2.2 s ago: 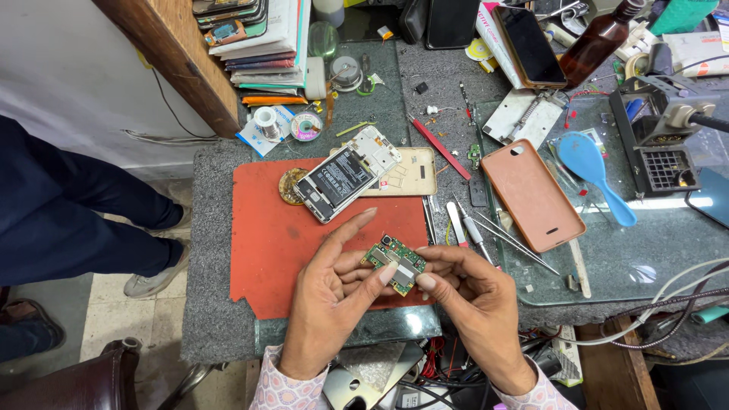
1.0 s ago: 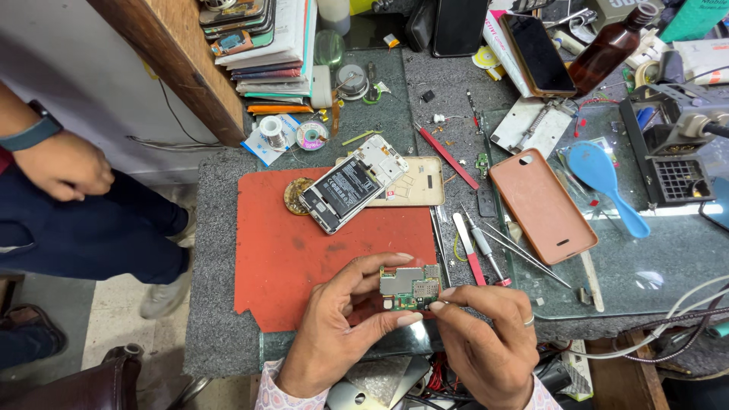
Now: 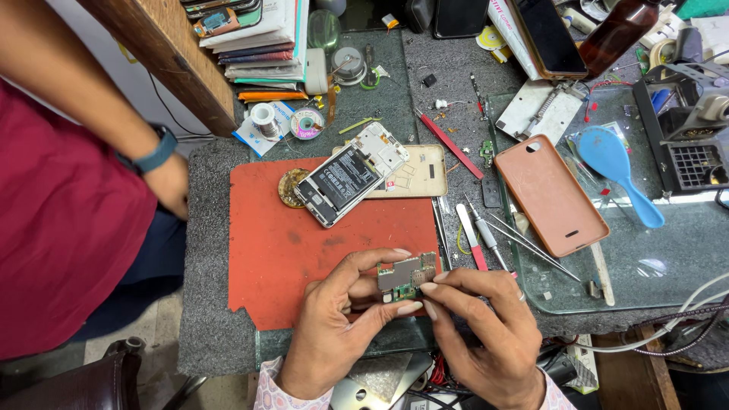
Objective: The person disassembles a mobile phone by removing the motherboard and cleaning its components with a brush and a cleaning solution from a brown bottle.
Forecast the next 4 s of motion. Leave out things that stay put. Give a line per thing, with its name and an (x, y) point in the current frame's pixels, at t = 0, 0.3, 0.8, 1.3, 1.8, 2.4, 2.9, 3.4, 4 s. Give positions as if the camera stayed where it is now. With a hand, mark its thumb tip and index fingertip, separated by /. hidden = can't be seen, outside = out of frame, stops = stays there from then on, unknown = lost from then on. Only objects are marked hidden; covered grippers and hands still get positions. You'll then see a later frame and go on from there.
green phone motherboard: (407, 279) (407, 275) (408, 273) (391, 260) (390, 260) (370, 264) (383, 272) (385, 268) (398, 267)
tiny black front camera module: hidden hidden hidden (419, 284) (423, 232) (426, 172) stops
left hand: (407, 306)/(402, 251) (405, 302)/(400, 248) (408, 298)/(403, 250) (392, 286)/(383, 234) (392, 284)/(384, 230) (390, 283)/(367, 246) (400, 290)/(376, 232) (396, 288)/(378, 232) (395, 291)/(395, 237)
right hand: (432, 301)/(434, 282) (435, 305)/(430, 281) (427, 301)/(432, 286) (433, 294)/(437, 281) (409, 298)/(418, 284) (423, 180)/(433, 174) (447, 243)/(446, 231) (414, 275)/(413, 259) (413, 276)/(416, 264)

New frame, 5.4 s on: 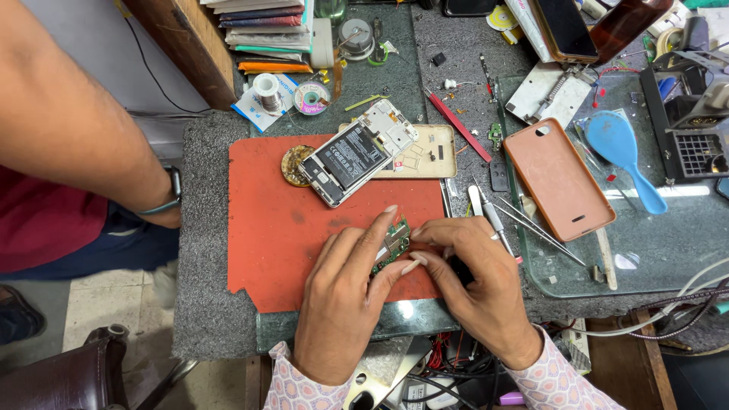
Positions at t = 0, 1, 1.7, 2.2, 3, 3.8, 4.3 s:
white toothbrush: (606, 259) (606, 259) (606, 259) (606, 259) (606, 259) (642, 198) outside
small square rear camera module: hidden (419, 238) (418, 150) stops
left hand: (410, 268)/(391, 205) (360, 235)/(367, 201) (366, 238)/(370, 212) (364, 231)/(362, 211) (401, 252)/(385, 215) (405, 258)/(385, 213) (393, 248)/(378, 204)
right hand: (420, 257)/(422, 236) (428, 246)/(435, 229) (491, 191)/(489, 177) (472, 253)/(472, 241) (486, 264)/(493, 256) (649, 246)/(666, 211) outside

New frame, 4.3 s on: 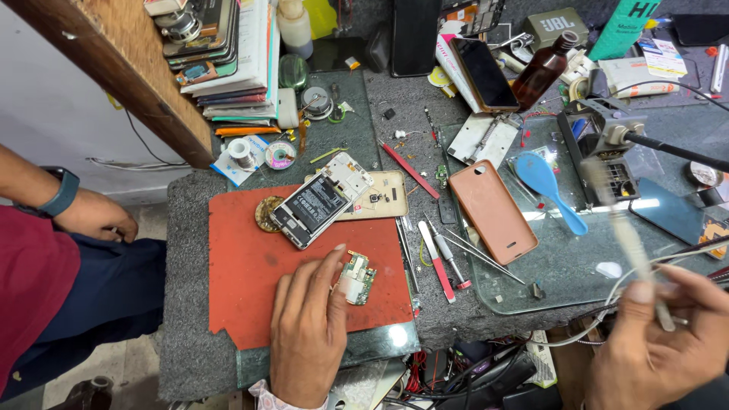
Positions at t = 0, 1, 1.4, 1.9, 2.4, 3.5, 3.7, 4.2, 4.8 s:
white toothbrush: (629, 241) (645, 21) outside (406, 287) (420, 339) (396, 362) (395, 363) (385, 366) (380, 371)
brown bottle: (541, 73) (541, 73) (558, 53) (388, 349) (290, 306) (272, 308) (269, 310) (263, 310) (254, 314)
left hand: (352, 285)/(337, 248) (320, 282)/(320, 244) (315, 277)/(311, 241) (400, 369)/(372, 310) (292, 324)/(286, 284) (308, 341)/(313, 324) (305, 337)/(309, 322) (293, 333)/(302, 322) (283, 330)/(292, 327)
right hand: (625, 278)/(645, 275) (572, 72)/(610, 39) (582, 51)/(597, 34) (431, 359)/(422, 322) (453, 365)/(448, 335) (428, 383)/(434, 359) (424, 383)/(431, 361) (420, 401)/(421, 372) (419, 407)/(413, 376)

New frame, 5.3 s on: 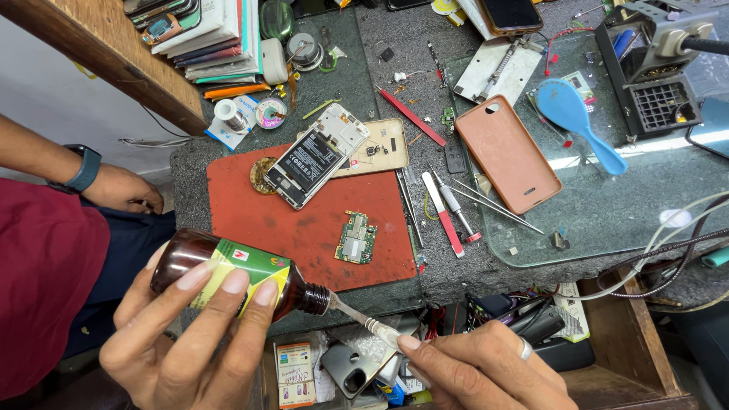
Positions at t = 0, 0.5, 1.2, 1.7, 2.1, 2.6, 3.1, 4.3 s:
white toothbrush: (380, 329) (377, 329) (378, 330) (404, 326) (505, 301) (495, 285) (443, 283) (394, 256)
brown bottle: (237, 273) (243, 279) (227, 275) (273, 260) (405, 18) (406, 7) stops
left hand: (264, 287)/(270, 285) (272, 289)/(278, 291) (263, 286)/(261, 286) (293, 271)/(259, 239) (425, 50)/outside (451, 44)/outside (359, 285)/(302, 221) (64, 100)/outside
right hand: (417, 365)/(408, 335) (413, 366)/(404, 338) (423, 378)/(411, 343) (443, 349)/(452, 328) (535, 327)/(532, 309) (522, 318)/(516, 292) (455, 303)/(451, 281) (426, 285)/(405, 257)

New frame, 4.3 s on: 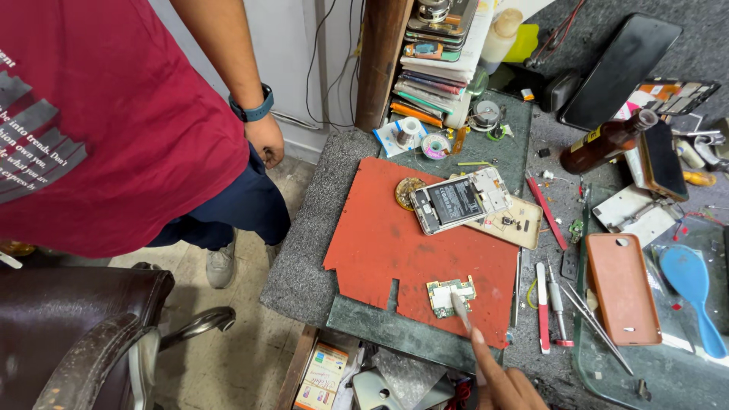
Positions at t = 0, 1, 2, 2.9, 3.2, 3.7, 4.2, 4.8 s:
white toothbrush: (465, 318) (469, 297) (468, 313) (462, 303) (477, 300) (453, 306) (452, 310) (444, 307)
left hand: (314, 57)/(283, 1) (397, 169)/(376, 128) (441, 320)/(430, 278) (441, 321)/(428, 278) (441, 320)/(427, 280) (440, 321)/(423, 281) (439, 326)/(427, 283) (435, 327)/(423, 268)
right hand: (482, 360)/(479, 325) (489, 362)/(484, 317) (480, 365)/(481, 322) (473, 352)/(474, 307) (477, 349)/(481, 308) (467, 350)/(467, 309) (469, 351)/(469, 315) (464, 361)/(458, 319)

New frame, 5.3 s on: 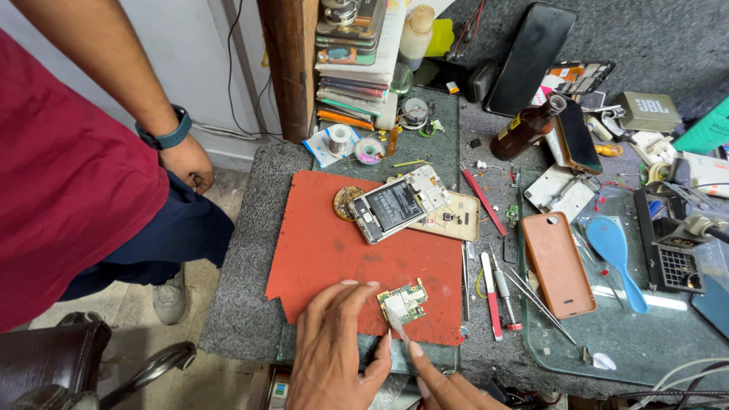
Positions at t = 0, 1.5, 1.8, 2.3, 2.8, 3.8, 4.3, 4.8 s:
white toothbrush: (402, 333) (397, 345) (414, 328) (398, 338) (387, 332) (387, 329) (400, 308) (388, 320)
right hand: (429, 378)/(415, 337) (424, 390)/(411, 349) (429, 383)/(426, 344) (418, 377)/(413, 341) (412, 369)/(403, 330) (416, 380)/(399, 334) (416, 358)/(407, 315) (417, 360)/(406, 320)

